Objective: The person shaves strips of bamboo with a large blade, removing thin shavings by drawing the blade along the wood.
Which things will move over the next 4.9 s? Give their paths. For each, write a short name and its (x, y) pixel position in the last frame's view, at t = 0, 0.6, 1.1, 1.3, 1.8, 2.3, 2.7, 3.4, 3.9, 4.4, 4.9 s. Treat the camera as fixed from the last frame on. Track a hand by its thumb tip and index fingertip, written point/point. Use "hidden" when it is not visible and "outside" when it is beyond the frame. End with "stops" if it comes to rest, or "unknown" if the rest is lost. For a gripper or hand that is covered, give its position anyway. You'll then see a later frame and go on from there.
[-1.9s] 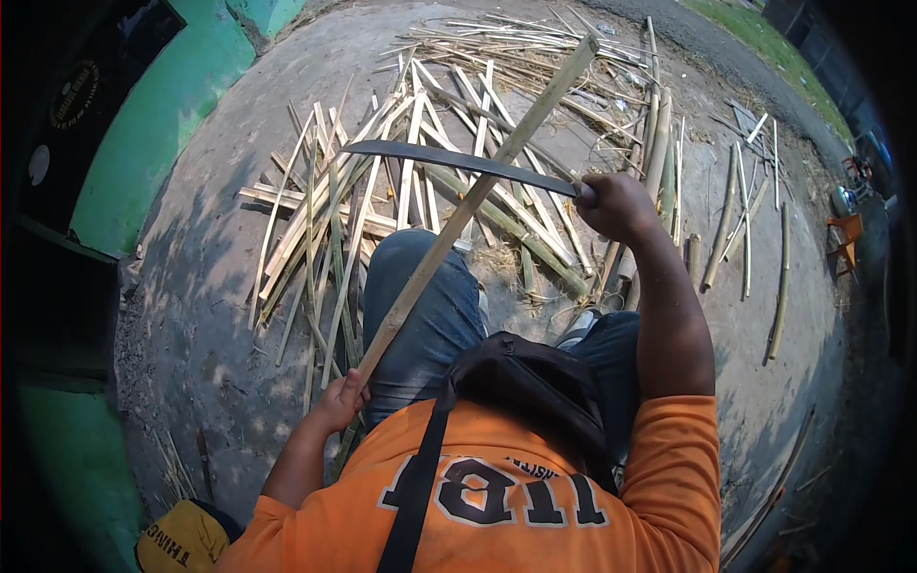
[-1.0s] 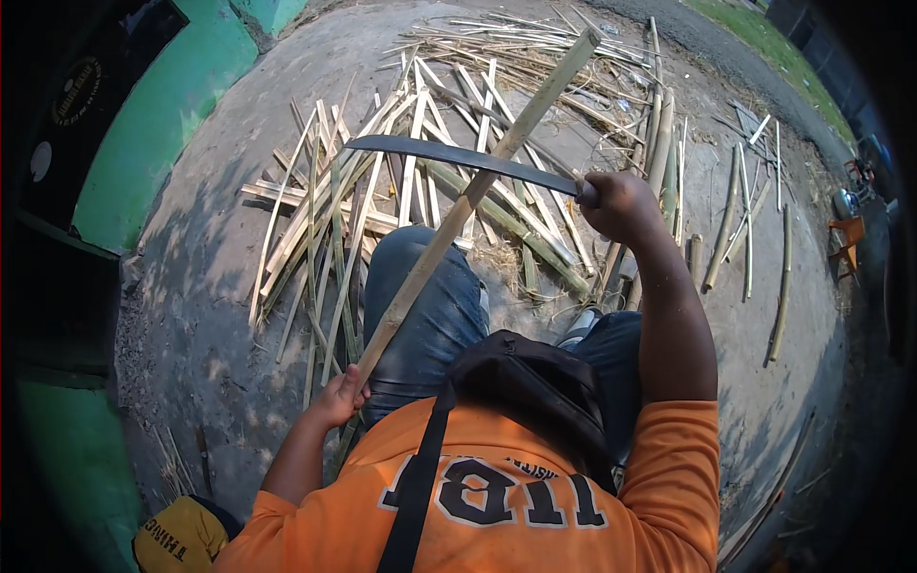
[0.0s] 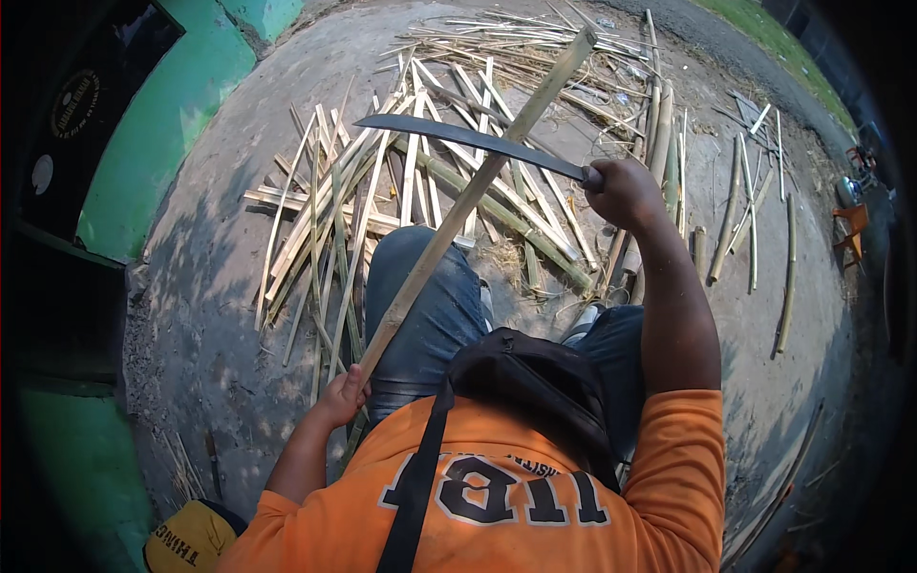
machete: (490, 143) (495, 143) (525, 111) (520, 115) (449, 217) (441, 210) (439, 209) (453, 193) (439, 208) (440, 191) (449, 173)
long bamboo strip: (466, 203) (468, 199) (465, 203) (465, 203) (464, 197) (459, 197) (459, 196) (453, 192) stops
right hand: (591, 177)/(595, 180) (598, 172)/(602, 173) (603, 178)/(616, 173) (602, 183)/(615, 179) (556, 196)/(570, 200) (550, 197)/(557, 201) (543, 202)/(551, 204) (555, 196)/(558, 197) (538, 204)/(547, 210) (539, 198)/(545, 201) (550, 192)/(553, 192)

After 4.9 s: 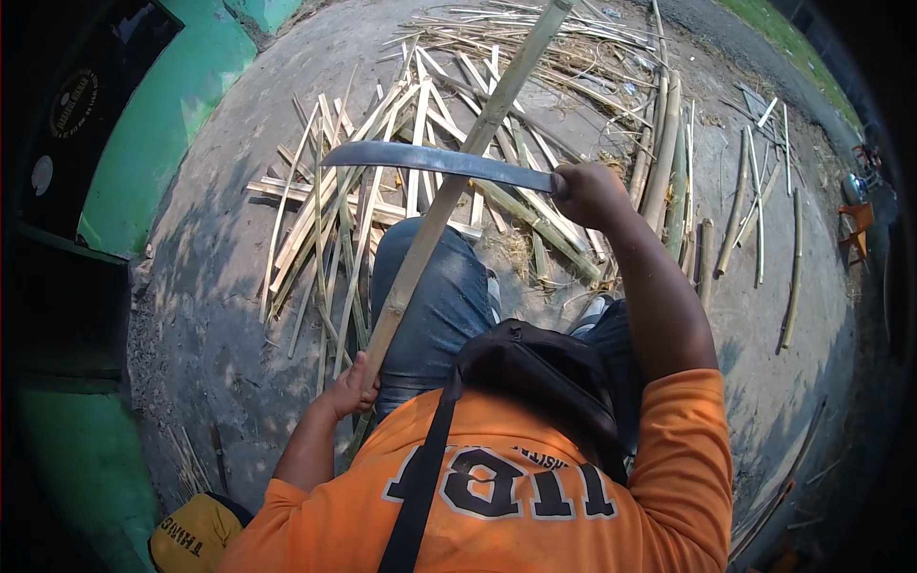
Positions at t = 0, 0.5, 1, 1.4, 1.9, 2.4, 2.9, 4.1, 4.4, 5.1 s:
machete: (456, 163) (427, 229) (442, 189) (499, 110) (508, 109) (426, 223) (484, 136) (584, 71) (605, 64) (550, 79)
long bamboo strip: (456, 182) (453, 181) (456, 180) (459, 179) (465, 187) (460, 177) (473, 170) (482, 167) (488, 157) (476, 166)
right hand: (558, 183)/(562, 183) (540, 209)/(544, 207) (557, 193)/(560, 192) (591, 164)/(591, 163) (589, 162)/(594, 164) (537, 205)/(542, 203) (583, 171)/(590, 173) (625, 154)/(627, 155) (630, 161)/(636, 159) (586, 167)/(601, 173)

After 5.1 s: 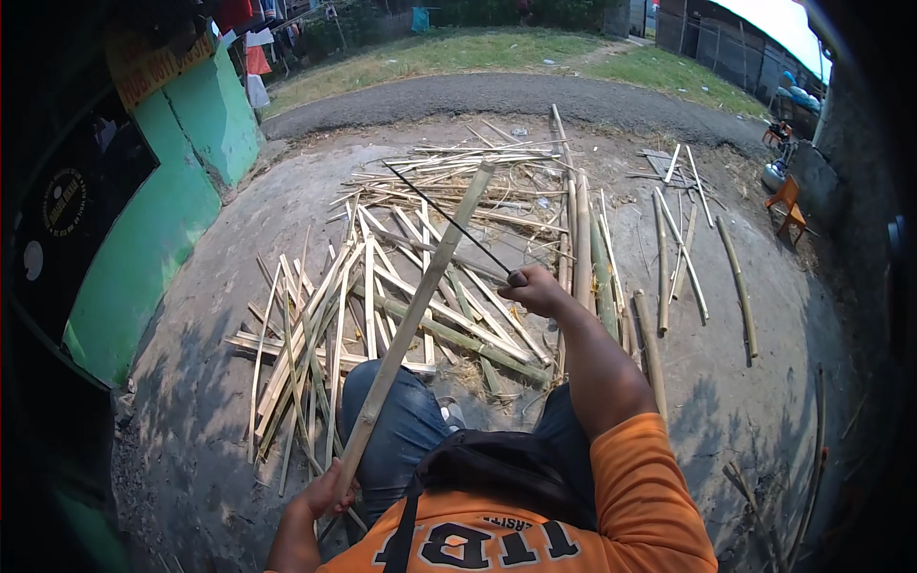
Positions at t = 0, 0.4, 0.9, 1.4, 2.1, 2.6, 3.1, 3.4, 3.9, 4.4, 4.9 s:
machete: (458, 226) (444, 242) (448, 243) (451, 243) (407, 338) (439, 276) (465, 247) (418, 310) (475, 236) (436, 275) (436, 278)
long bamboo strip: (415, 311) (410, 312) (425, 315) (424, 321) (423, 315) (418, 337) (427, 329) (424, 326) (432, 320) (427, 323) (423, 330)
left hand: (336, 453)/(357, 487) (366, 485)/(359, 487) (361, 482)/(336, 470) (354, 477)/(333, 468) (353, 476)/(341, 473) (346, 479)/(337, 468) (344, 474)/(337, 460) (345, 476)/(338, 461) (343, 471)/(336, 457) stops
right hand: (501, 291)/(516, 292) (496, 300)/(507, 293) (498, 299)/(506, 292) (501, 299)/(511, 293) (481, 323)/(494, 322) (505, 305)/(511, 302) (525, 286)/(531, 281) (496, 314)/(500, 310) (522, 287)/(531, 281) (508, 295)/(511, 292) (513, 304)/(515, 298)

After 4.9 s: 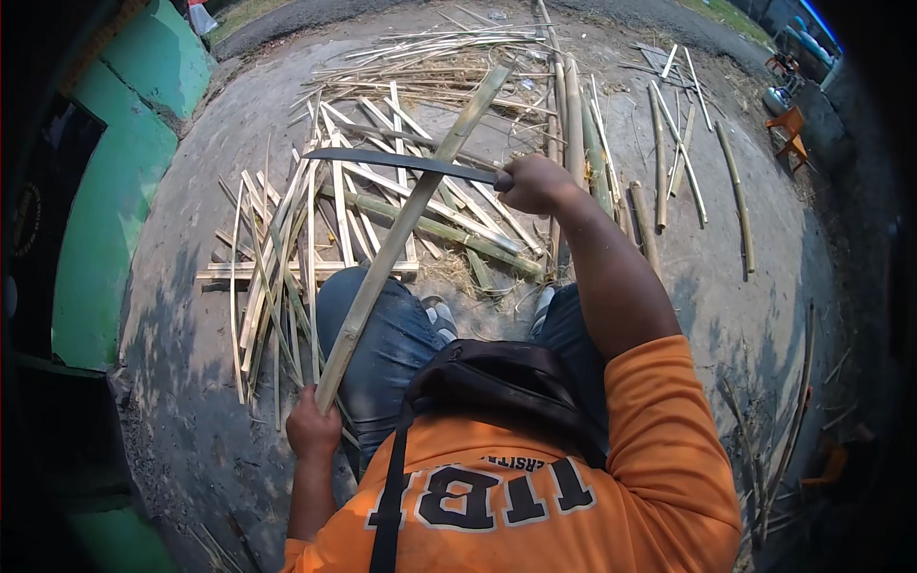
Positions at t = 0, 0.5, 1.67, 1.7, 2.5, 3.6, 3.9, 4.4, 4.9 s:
machete: (415, 163) (416, 156) (435, 121) (431, 121) (378, 221) (457, 95) (433, 101) (464, 98) (463, 94)
long bamboo strip: (404, 223) (407, 216) (409, 204) (409, 199) (400, 181) (407, 201) (405, 187) (414, 199) (412, 195)
left hand: (328, 402)/(316, 383) (332, 400)/(321, 382) (335, 396)/(326, 375) (336, 397)/(327, 376) (340, 396)/(335, 378) (334, 395)/(328, 380) (337, 393)/(334, 378) (331, 393)/(327, 378) (322, 390)/(308, 371)
right hand: (508, 189)/(509, 183) (509, 182)/(507, 178) (520, 160)/(523, 165) (515, 161)/(517, 165) (488, 198)/(490, 195) (522, 151)/(531, 150) (506, 160)/(520, 157) (528, 152)/(537, 152) (520, 157)/(531, 156)

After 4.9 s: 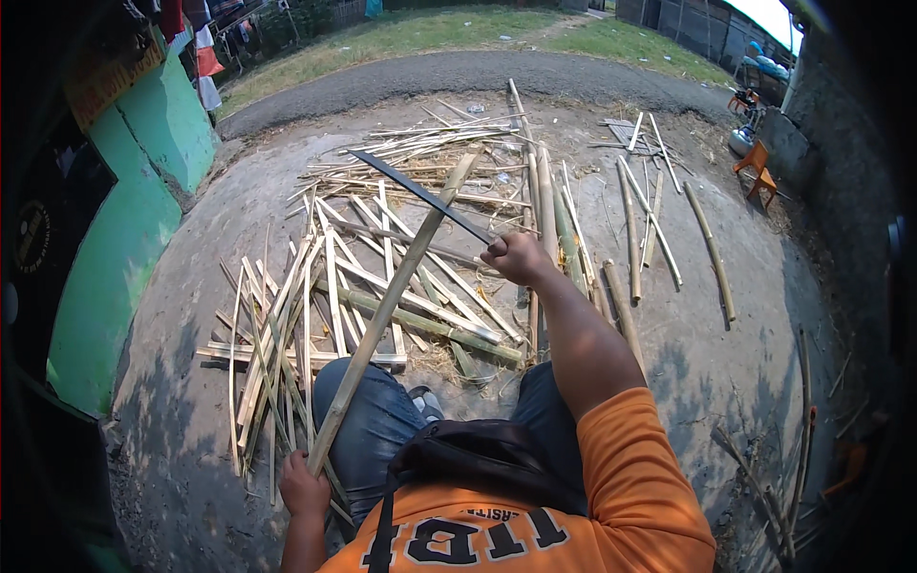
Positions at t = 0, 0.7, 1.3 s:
machete: (433, 201) (387, 253) (407, 240)
left hand: (316, 467)/(303, 450) (331, 483)/(326, 499) (341, 476)/(333, 496)
right hand: (486, 255)/(496, 252) (468, 281)/(476, 275) (486, 261)/(488, 259)

